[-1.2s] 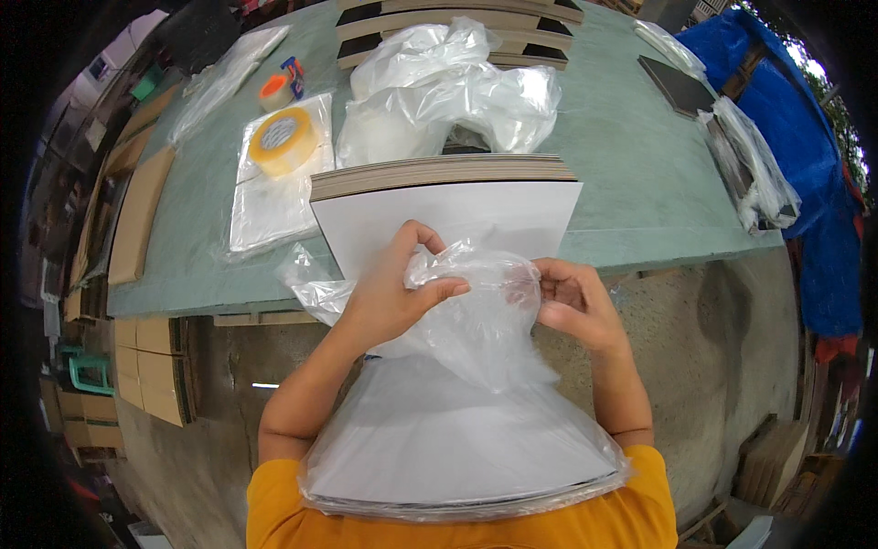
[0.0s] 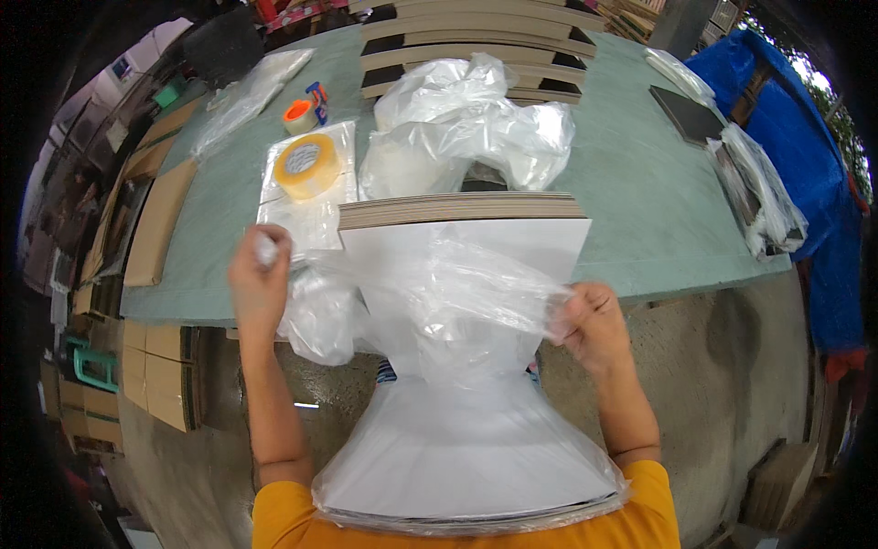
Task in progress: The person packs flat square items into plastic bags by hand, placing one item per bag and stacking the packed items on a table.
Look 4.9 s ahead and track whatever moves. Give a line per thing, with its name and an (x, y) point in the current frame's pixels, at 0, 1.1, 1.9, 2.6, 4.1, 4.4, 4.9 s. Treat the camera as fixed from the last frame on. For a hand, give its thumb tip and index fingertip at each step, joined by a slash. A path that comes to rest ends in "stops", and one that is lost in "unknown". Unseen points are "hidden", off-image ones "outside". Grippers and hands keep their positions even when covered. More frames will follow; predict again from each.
square board, white on one side and black on the other: (464, 281) (464, 281) (448, 306) (489, 400) (463, 458) stops
clear plastic bag: (453, 302) (471, 319) (447, 273) (487, 404) (463, 465) stops
clear plastic bag: (320, 316) (308, 264) (332, 323) (375, 354) (434, 331) (447, 339) (474, 330)
left hand: (316, 259)/(308, 254) (392, 368)/(398, 353) (334, 281)/(353, 230) (412, 382)/(405, 375) (413, 283)/(399, 247) (417, 310)/(409, 264) (476, 331)/(467, 285)
right hand: (561, 308)/(557, 320) (574, 317)/(565, 296) (607, 271)/(593, 221) (544, 368)/(546, 358) (499, 354)/(488, 330) (487, 333)/(481, 303) (481, 323)/(486, 326)

